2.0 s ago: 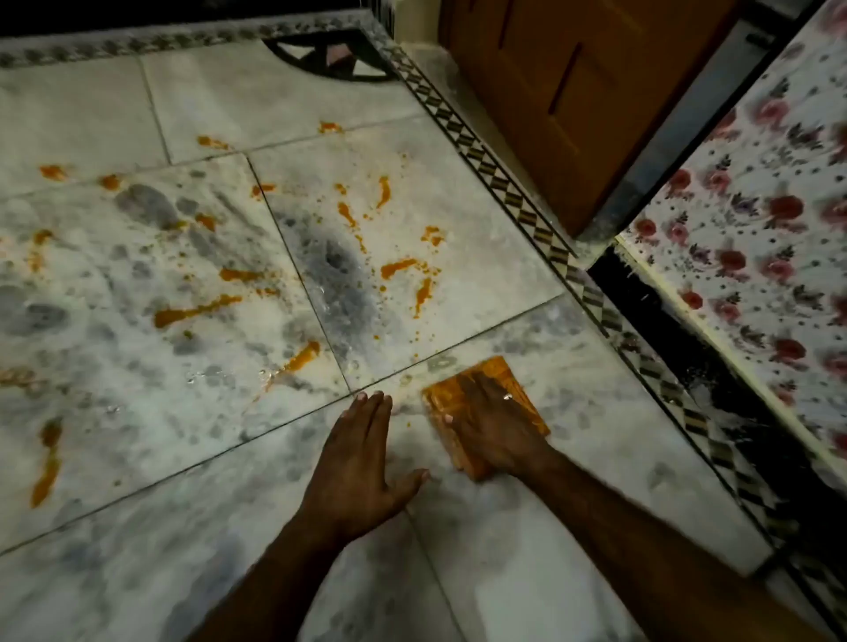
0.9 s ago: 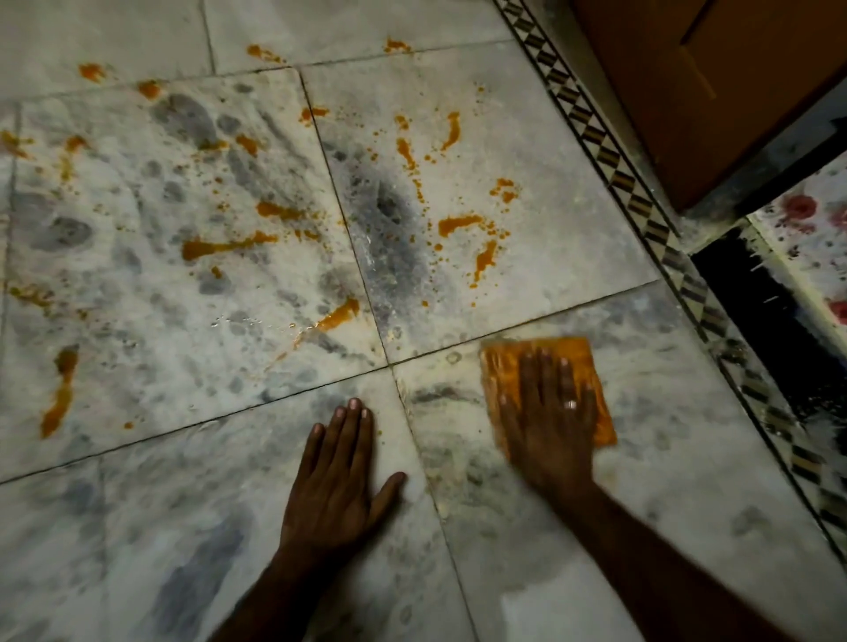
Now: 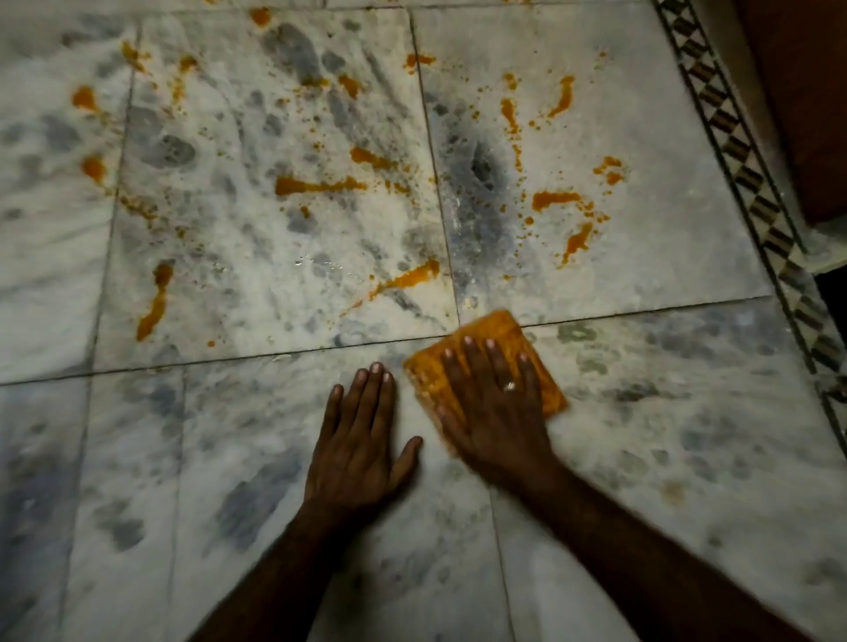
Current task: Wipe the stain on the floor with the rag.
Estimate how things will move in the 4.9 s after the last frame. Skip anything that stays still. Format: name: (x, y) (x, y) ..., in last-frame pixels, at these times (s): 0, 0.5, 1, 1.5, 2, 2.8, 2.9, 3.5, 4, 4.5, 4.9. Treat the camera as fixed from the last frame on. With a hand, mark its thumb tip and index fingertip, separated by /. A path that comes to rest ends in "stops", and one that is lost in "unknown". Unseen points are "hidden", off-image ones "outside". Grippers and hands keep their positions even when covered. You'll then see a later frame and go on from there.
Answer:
orange patterned rag: (484, 381) (430, 390) (518, 438) (510, 432) (475, 387) (317, 371) (318, 325) (288, 332) (286, 340) (245, 371) (169, 331)
left hand: (413, 436)/(383, 378) (351, 434)/(316, 383) (353, 437)/(317, 381) (357, 436)/(319, 383) (298, 427)/(255, 383) (231, 411)/(184, 378) (229, 410)/(185, 377) (228, 413)/(185, 374) (222, 402)/(197, 379) (167, 400)/(134, 372) (122, 402)/(93, 384)
right hand: (447, 403)/(458, 351) (391, 416)/(398, 365) (471, 458)/(492, 404) (464, 449)/(486, 396) (435, 405)/(452, 358) (285, 407)/(281, 361) (290, 358)/(287, 312) (259, 369)/(255, 322) (281, 381)/(253, 328) (237, 417)/(208, 373) (155, 373)/(129, 340)

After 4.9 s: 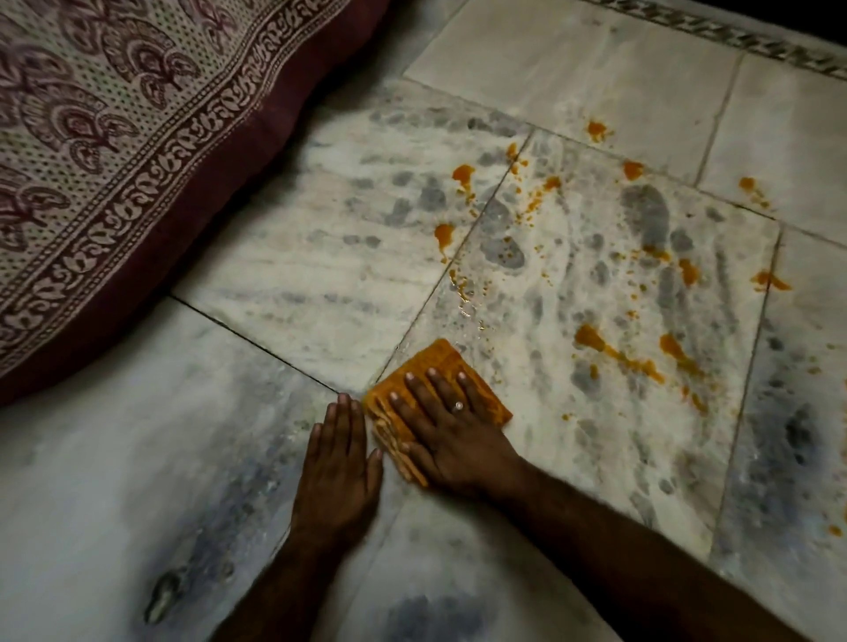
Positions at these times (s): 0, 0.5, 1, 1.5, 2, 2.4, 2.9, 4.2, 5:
orange patterned rag: (435, 412) (538, 416) (446, 365) (517, 376) (460, 289) (477, 300) (488, 235) (479, 280) (560, 322)
left hand: (374, 449)/(355, 410) (396, 436)/(368, 391) (393, 387)/(366, 346) (410, 350)/(384, 314) (399, 320)/(378, 286) (399, 322)/(380, 278) (403, 316)/(372, 271) (428, 296)/(420, 268) (461, 345)/(457, 302)
right hand: (410, 443)/(402, 396) (504, 435)/(518, 387) (418, 396)/(412, 355) (481, 400)/(491, 353) (433, 309)/(429, 270) (442, 322)/(451, 280) (460, 240)/(471, 208) (443, 292)/(456, 256) (530, 337)/(538, 304)

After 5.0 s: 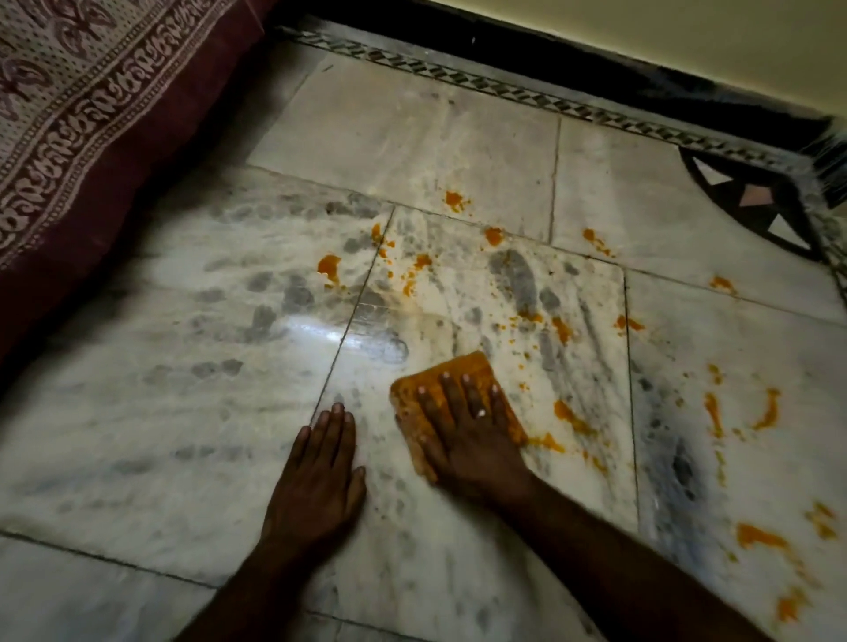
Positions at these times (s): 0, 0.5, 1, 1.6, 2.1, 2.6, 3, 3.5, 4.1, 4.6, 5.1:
orange patterned rag: (458, 413) (498, 508) (660, 535) (622, 516) (606, 600) outside (735, 542) outside outside outside (766, 634)
left hand: (358, 469)/(345, 417) (408, 500)/(397, 446) (468, 514)/(455, 458) (473, 528)/(462, 469) (527, 553)/(516, 495) (592, 581)/(579, 516) (641, 574)/(628, 510) (653, 558)/(643, 497) (656, 568)/(637, 507) (653, 577)/(639, 512) (687, 540)/(666, 512)
right hand: (431, 439)/(433, 396) (459, 544)/(463, 484) (626, 529)/(643, 494) (585, 523)/(600, 478) (552, 623)/(563, 559) outside/(644, 634) (693, 541)/(712, 500) outside/(731, 607) (819, 641)/outside outside (780, 623)/(779, 612)

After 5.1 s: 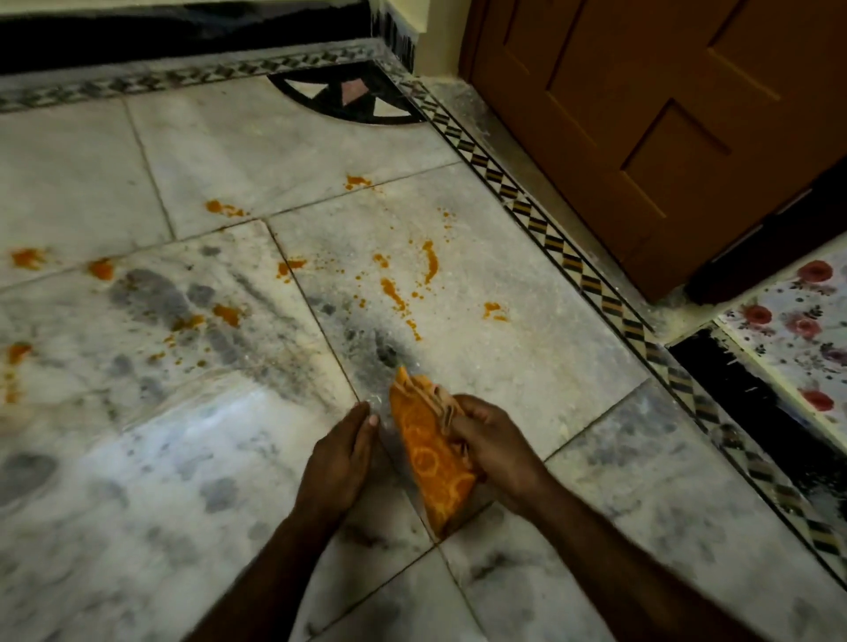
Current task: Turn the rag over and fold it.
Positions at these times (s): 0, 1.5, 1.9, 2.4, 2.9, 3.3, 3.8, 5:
orange patterned rag: (433, 447) (421, 338) (473, 285) (509, 293) (460, 369) (445, 348) (459, 366) (453, 391)
left hand: (377, 419)/(371, 404) (280, 311)/(394, 316) (339, 325)/(397, 329) (485, 382)/(494, 300) (467, 363)/(450, 299) (429, 328)/(370, 251) (446, 328)/(430, 314) (434, 365)/(410, 323)
right hand: (442, 430)/(430, 426) (494, 232)/(486, 208) (555, 128)/(548, 111) (557, 119)/(563, 78) (528, 302)/(492, 313) (513, 346)/(503, 286) (643, 276)/(529, 308) (508, 349)/(501, 330)

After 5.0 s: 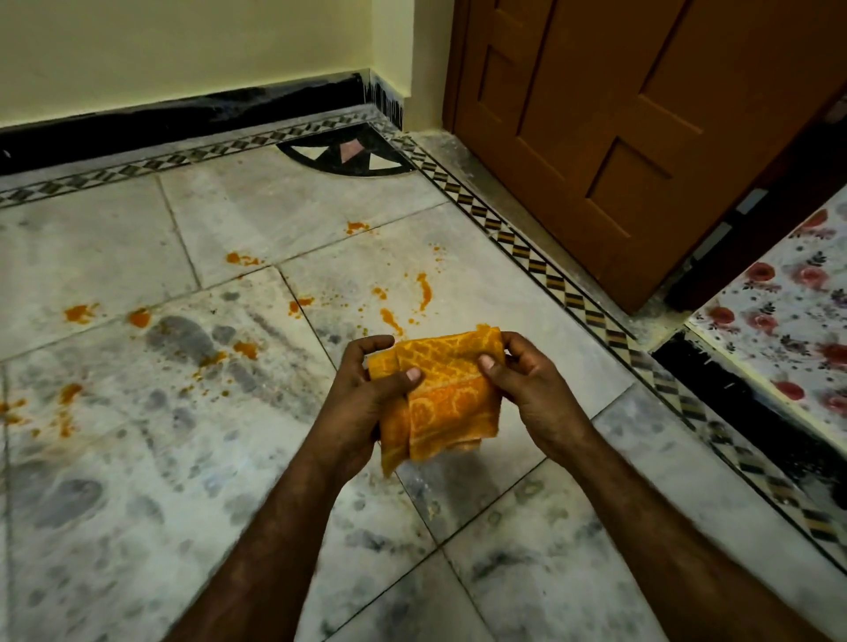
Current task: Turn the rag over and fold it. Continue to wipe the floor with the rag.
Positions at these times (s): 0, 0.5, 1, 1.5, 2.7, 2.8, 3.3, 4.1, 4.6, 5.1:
orange patterned rag: (437, 394) (446, 400) (431, 413) (430, 412) (445, 434) (445, 439) (425, 394) (451, 352) (456, 372) (428, 368)
left hand: (418, 373)/(398, 340) (418, 358)/(393, 332) (420, 447)/(410, 401) (416, 437)/(417, 419) (377, 466)/(363, 414) (374, 463)/(361, 410) (384, 445)/(370, 420) (402, 387)/(383, 361) (396, 385)/(370, 356) (361, 377)/(332, 355)
right hand: (480, 355)/(475, 340) (472, 351)/(472, 348) (451, 406)/(473, 416) (457, 390)/(461, 393) (427, 451)/(432, 403) (431, 449)/(439, 406) (400, 425)/(400, 381) (430, 371)/(425, 334) (432, 388)/(430, 355) (406, 390)/(399, 353)

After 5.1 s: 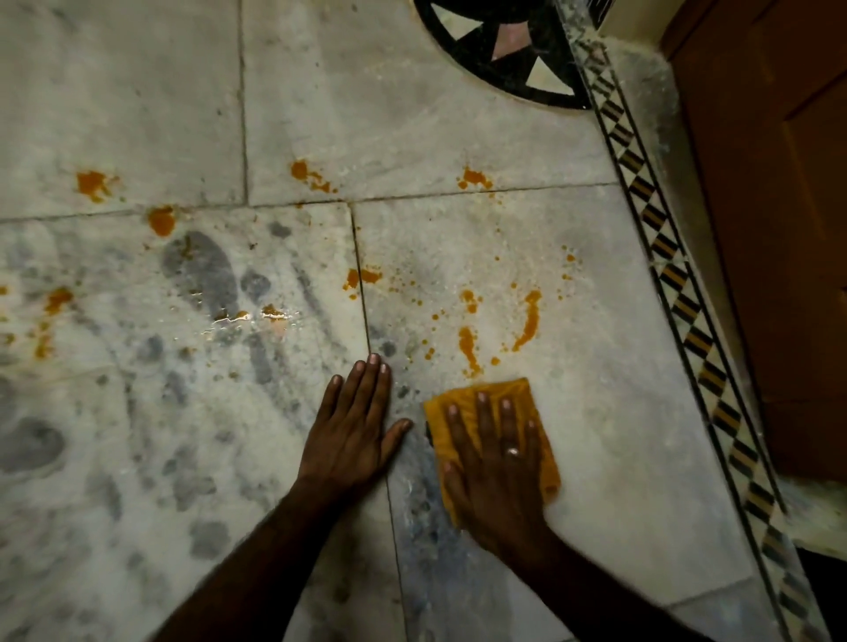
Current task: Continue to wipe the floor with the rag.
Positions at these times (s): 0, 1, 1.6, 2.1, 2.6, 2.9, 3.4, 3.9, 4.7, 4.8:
orange patterned rag: (492, 449) (556, 325) (521, 273) (484, 331) (486, 374) (413, 304) (368, 354) (403, 394) (256, 394) (231, 356)
left hand: (402, 419)/(378, 369) (403, 374)/(382, 331) (409, 371)/(389, 327) (411, 371)/(388, 324) (388, 379)/(361, 335) (355, 396)/(327, 352) (306, 411)/(271, 370) (269, 420)/(232, 382) (155, 419)/(114, 392) (154, 417)/(113, 389)
right hand: (451, 461)/(463, 408) (522, 328)/(539, 295) (487, 277)/(498, 242) (447, 339)/(457, 295) (450, 377)/(459, 346) (383, 321)/(380, 275) (339, 381)/(327, 332) (365, 407)/(373, 368) (235, 439)/(212, 386) (209, 397)/(186, 346)

